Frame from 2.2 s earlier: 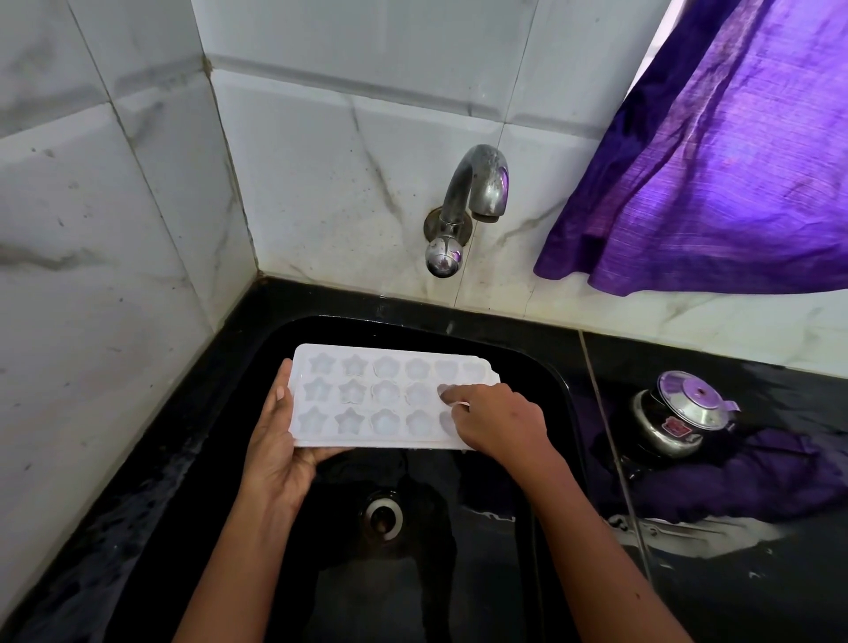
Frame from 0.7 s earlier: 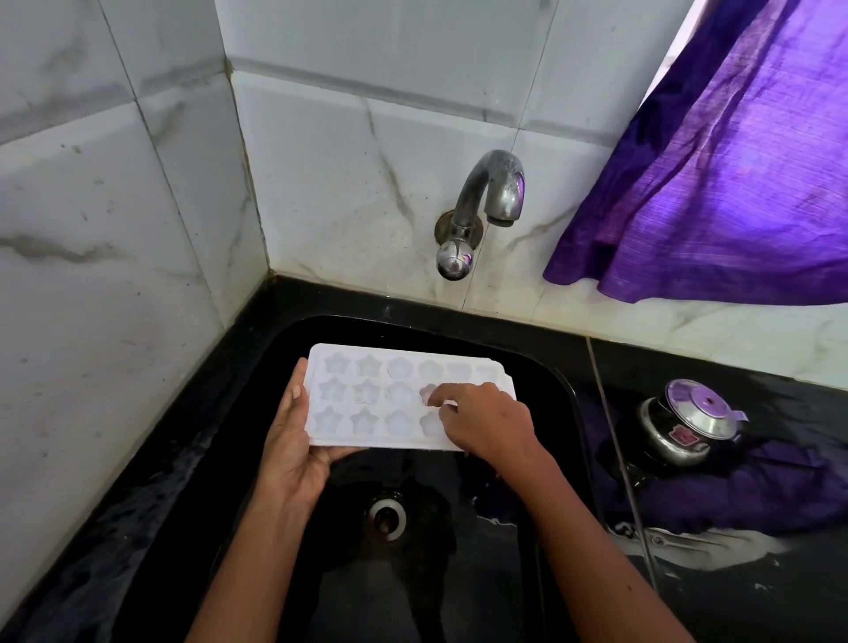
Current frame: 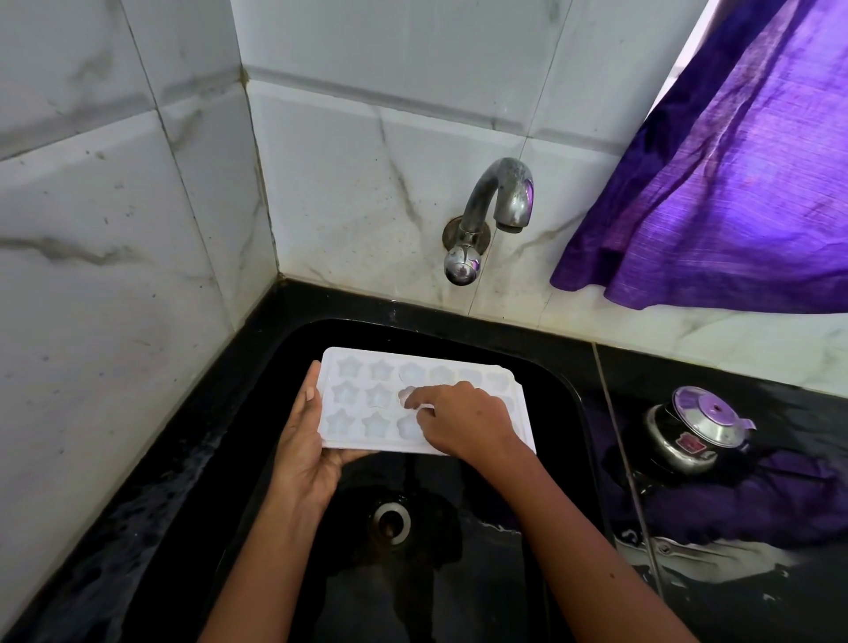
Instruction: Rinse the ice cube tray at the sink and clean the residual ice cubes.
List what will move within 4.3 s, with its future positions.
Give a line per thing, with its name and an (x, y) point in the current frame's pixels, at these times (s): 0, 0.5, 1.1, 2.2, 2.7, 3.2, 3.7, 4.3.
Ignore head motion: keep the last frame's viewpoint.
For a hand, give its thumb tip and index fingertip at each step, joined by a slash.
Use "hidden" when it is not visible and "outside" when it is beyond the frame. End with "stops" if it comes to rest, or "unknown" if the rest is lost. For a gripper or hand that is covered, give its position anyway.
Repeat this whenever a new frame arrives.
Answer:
white plastic ice cube tray: (425, 403) (423, 400) (427, 403) (428, 403) (426, 404) (425, 404) (413, 403) (405, 400)
left hand: (321, 379)/(326, 359) (317, 379)/(322, 359) (321, 383)/(325, 360) (322, 385)/(328, 362) (318, 385)/(324, 360) (315, 386)/(321, 362) (312, 382)/(312, 361) (305, 379)/(306, 361)
right hand: (424, 403)/(400, 397) (420, 399)/(396, 394) (395, 396)/(371, 388) (373, 388)/(348, 382) (360, 397)/(335, 389) (358, 394)/(333, 385) (517, 428)/(485, 421) (509, 433)/(481, 428)

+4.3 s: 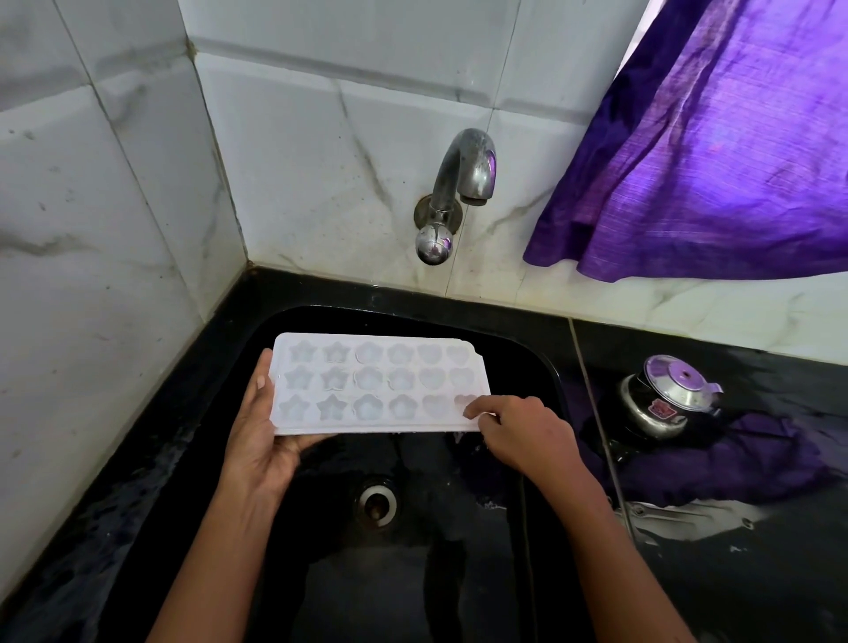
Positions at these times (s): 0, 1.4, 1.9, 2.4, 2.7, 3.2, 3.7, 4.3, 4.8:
right hand: (485, 409)/(458, 406) (453, 408)/(432, 406) (443, 409)/(420, 396) (416, 409)/(391, 393) (415, 410)/(392, 396) (418, 404)/(391, 394) (394, 402)/(368, 385) (390, 402)/(364, 390) (385, 411)/(361, 396)

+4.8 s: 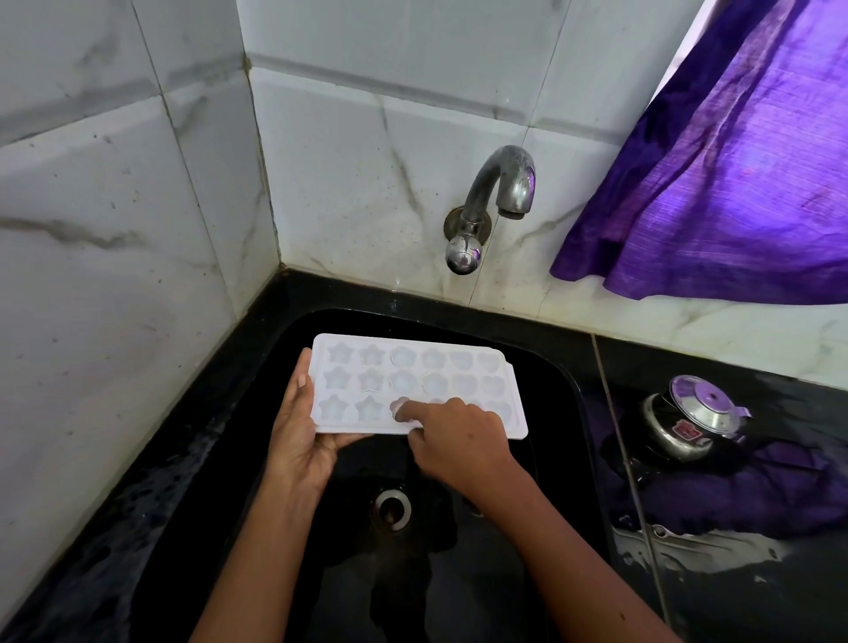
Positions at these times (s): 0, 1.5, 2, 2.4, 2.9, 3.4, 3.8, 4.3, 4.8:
white plastic ice cube tray: (416, 384) (424, 393) (428, 395) (424, 394) (415, 397) (420, 406) (434, 409) (459, 421) (540, 480)
left hand: (312, 367)/(317, 348) (318, 376)/(323, 353) (320, 378)/(326, 356) (320, 379)/(325, 357) (320, 381)/(325, 360) (329, 398)/(341, 393) (345, 409)/(347, 401) (360, 419)/(361, 422) (435, 470)/(426, 427)
right hand: (412, 414)/(388, 398) (383, 408)/(364, 385) (352, 424)/(328, 401) (345, 422)/(323, 402) (491, 378)/(496, 347) (517, 420)/(507, 409) (524, 426)/(520, 409) (561, 436)/(561, 428) (628, 482)/(619, 466)

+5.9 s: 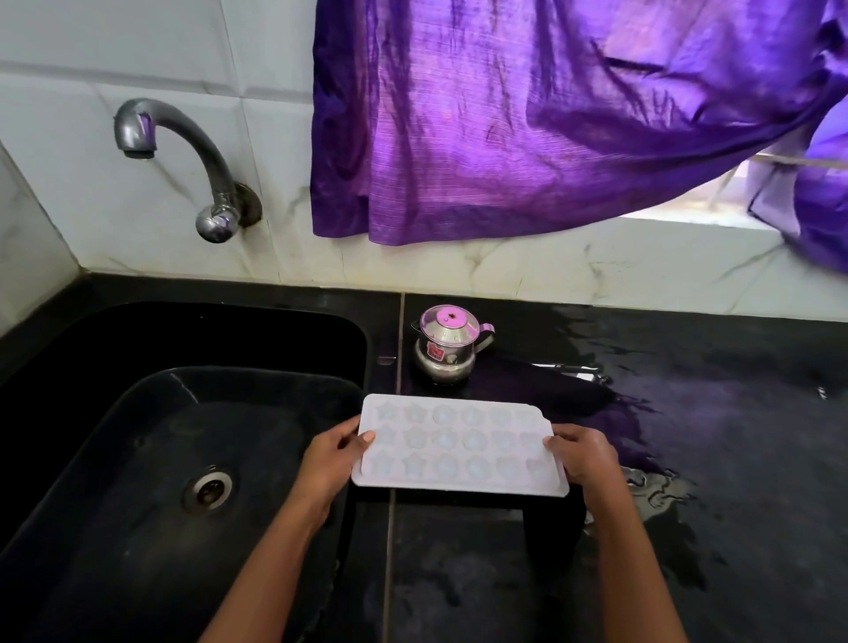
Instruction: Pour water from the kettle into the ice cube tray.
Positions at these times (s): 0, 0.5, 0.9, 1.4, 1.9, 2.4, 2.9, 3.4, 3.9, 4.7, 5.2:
small steel kettle with lid: (448, 343) (448, 343) (452, 341) (501, 339) (578, 396) (599, 414) (602, 415) (609, 415) (607, 413) (573, 408) (575, 406)
left hand: (372, 433)/(376, 416) (446, 351)/(414, 326) (437, 344)/(426, 322) (481, 338)/(474, 312) (410, 448)/(353, 381) (428, 488)/(367, 392) (426, 485)/(367, 393) (430, 485)/(365, 395) (429, 482)/(363, 394) (422, 481)/(365, 397) (423, 480)/(365, 399)
right hand: (553, 439)/(547, 429) (491, 332)/(492, 323) (487, 329)/(485, 331) (556, 314)/(549, 320) (630, 357)/(634, 370) (636, 369)/(650, 382) (635, 365)/(650, 382) (642, 362)/(660, 381) (639, 361)/(657, 378) (600, 356)/(618, 368) (603, 350)/(621, 364)

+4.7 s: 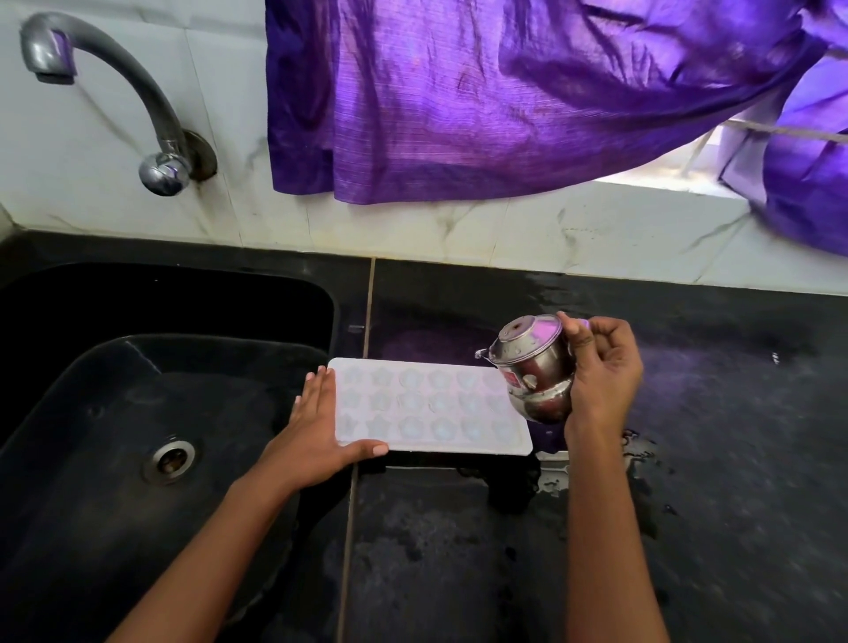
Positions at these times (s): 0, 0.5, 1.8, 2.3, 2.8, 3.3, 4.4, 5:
small steel kettle with lid: (535, 367) (537, 364) (510, 364) (506, 362) (511, 359) (504, 361) (475, 348) (478, 348)
right hand: (564, 315)/(581, 326) (567, 308)/(584, 321) (538, 312)/(555, 322) (528, 305)/(544, 316) (535, 300)/(553, 311) (535, 306)/(552, 316) (495, 289)/(513, 297) (502, 287)/(517, 295)

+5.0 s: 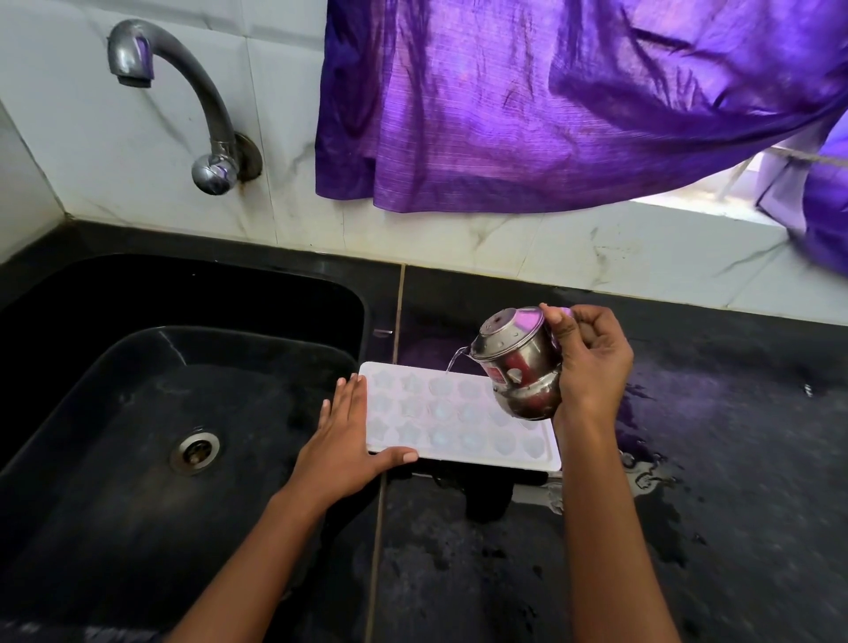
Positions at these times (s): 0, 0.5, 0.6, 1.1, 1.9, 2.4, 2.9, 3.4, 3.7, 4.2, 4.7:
small steel kettle with lid: (518, 362) (496, 360) (491, 361) (487, 356) (490, 351) (466, 352) (453, 348) (456, 345) (454, 344) (472, 342) (571, 367)
right hand: (545, 304)/(561, 312) (527, 305)/(541, 313) (518, 303)/(532, 312) (509, 296)/(524, 303) (517, 290)/(531, 299) (495, 294)/(509, 301) (467, 290)/(481, 294) (468, 285)/(482, 288) (467, 283)/(481, 289) (507, 288)/(517, 297) (609, 315)/(625, 324)

